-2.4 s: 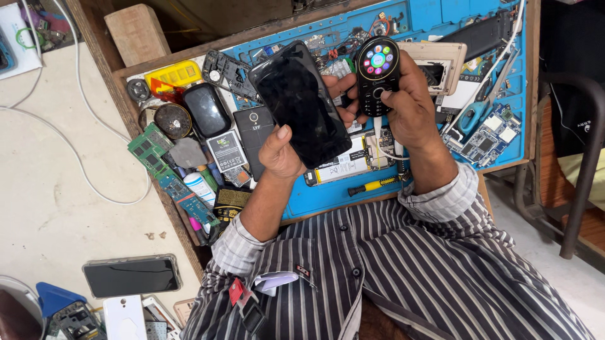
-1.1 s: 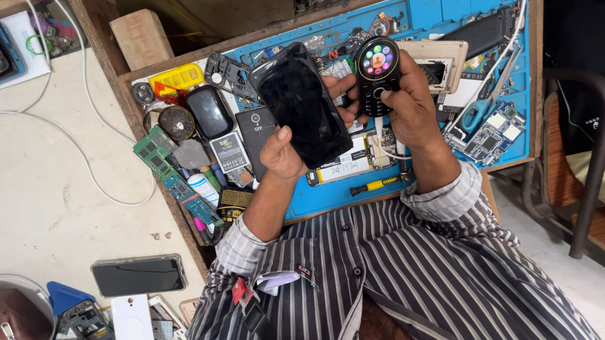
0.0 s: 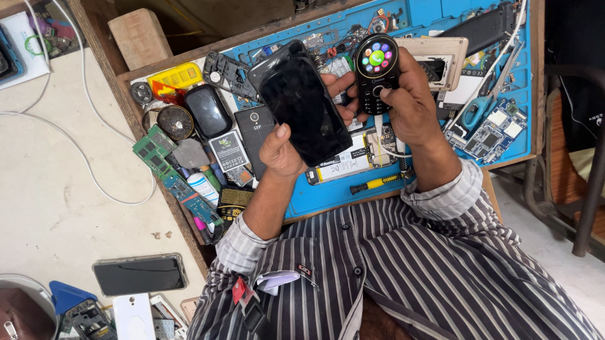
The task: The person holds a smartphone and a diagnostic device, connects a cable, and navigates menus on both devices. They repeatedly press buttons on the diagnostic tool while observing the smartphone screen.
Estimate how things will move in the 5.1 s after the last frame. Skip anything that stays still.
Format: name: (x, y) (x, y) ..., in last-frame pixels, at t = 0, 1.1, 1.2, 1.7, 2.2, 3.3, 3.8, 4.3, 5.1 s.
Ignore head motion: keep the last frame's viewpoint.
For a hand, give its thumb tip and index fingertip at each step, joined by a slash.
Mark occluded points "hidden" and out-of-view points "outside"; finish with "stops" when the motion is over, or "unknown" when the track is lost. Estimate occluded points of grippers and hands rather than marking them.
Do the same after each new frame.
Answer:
right hand: (386, 92)/(369, 58) (387, 92)/(368, 55) (386, 92)/(369, 54) (380, 85)/(368, 56) (379, 80)/(369, 55) (378, 79)/(367, 55) (377, 76)/(368, 53) (378, 76)/(367, 53) (382, 90)/(372, 46)

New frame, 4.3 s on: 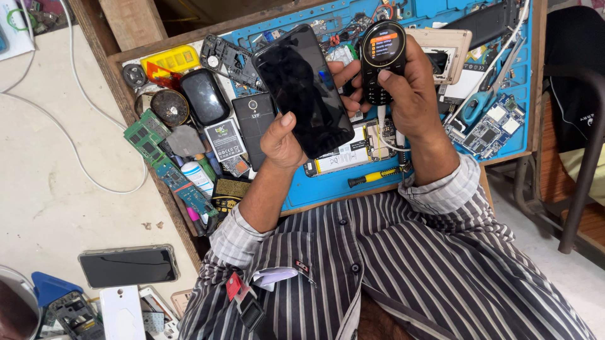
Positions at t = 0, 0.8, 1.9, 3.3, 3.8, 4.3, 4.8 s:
right hand: (385, 70)/(374, 46) (388, 85)/(379, 39) (385, 72)/(378, 47) (388, 87)/(379, 40) (390, 85)/(380, 40) (388, 88)/(380, 38) (388, 83)/(379, 41)

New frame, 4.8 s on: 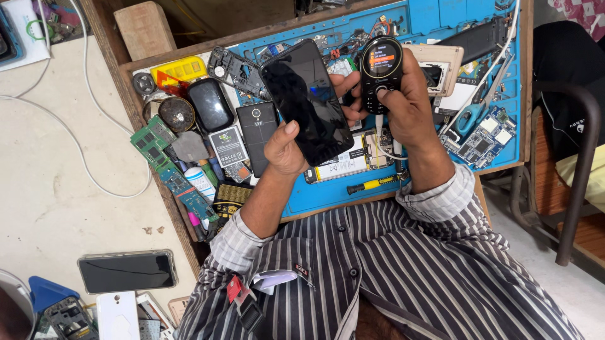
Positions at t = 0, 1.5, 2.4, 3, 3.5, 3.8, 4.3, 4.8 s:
right hand: (385, 94)/(376, 54) (394, 76)/(371, 61) (385, 95)/(372, 57) (384, 91)/(373, 59) (384, 91)/(373, 58) (382, 78)/(372, 59) (389, 77)/(371, 58) (388, 86)/(372, 58)

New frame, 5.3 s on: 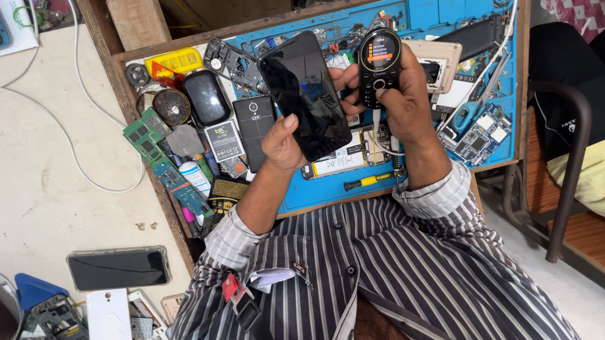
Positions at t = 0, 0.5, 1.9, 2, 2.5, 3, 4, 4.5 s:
right hand: (385, 91)/(370, 52) (392, 73)/(371, 52) (389, 86)/(374, 47) (388, 86)/(372, 47) (377, 85)/(374, 48) (380, 79)/(372, 50) (385, 90)/(373, 47) (385, 89)/(372, 50)

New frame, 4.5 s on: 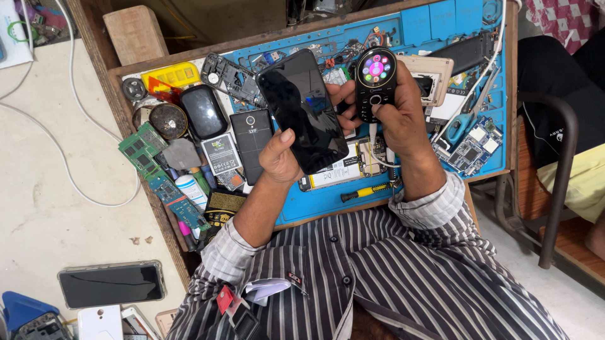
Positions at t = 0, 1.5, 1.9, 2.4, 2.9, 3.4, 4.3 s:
right hand: (380, 105)/(367, 68) (380, 106)/(369, 62) (381, 107)/(369, 63) (378, 105)/(380, 44) stops

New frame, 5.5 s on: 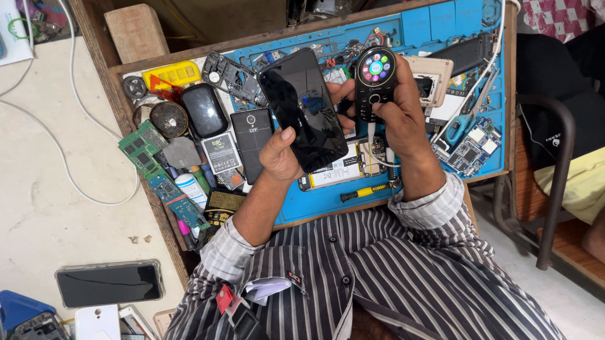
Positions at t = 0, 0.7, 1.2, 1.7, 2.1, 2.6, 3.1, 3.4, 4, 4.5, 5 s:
large black smartphone: (303, 110) (303, 109) (303, 109) (302, 109) (302, 108) (303, 109) (303, 110) (304, 111) (312, 104) (324, 94) (325, 96)
black keypad phone with round screen: (374, 84) (375, 84) (375, 84) (374, 84) (374, 83) (373, 83) (374, 84) (375, 85) (376, 78) (385, 62) (384, 59)
left hand: (291, 130)/(333, 85) (293, 130)/(333, 84) (291, 129)/(333, 84) (291, 129)/(333, 84) (291, 129)/(333, 84) (290, 130)/(331, 84) (290, 131)/(333, 83) (290, 132)/(333, 85) (289, 118)/(335, 69) (304, 101)/(351, 54) (304, 101)/(354, 55)
right hand: (381, 106)/(378, 52) (380, 106)/(376, 52) (379, 105)/(374, 54) (379, 106)/(375, 53) (378, 106)/(375, 55) (379, 106)/(377, 49) (377, 106)/(375, 51) (378, 109)/(378, 51) (374, 94)/(379, 38) (386, 81)/(394, 19) (384, 79)/(395, 20)

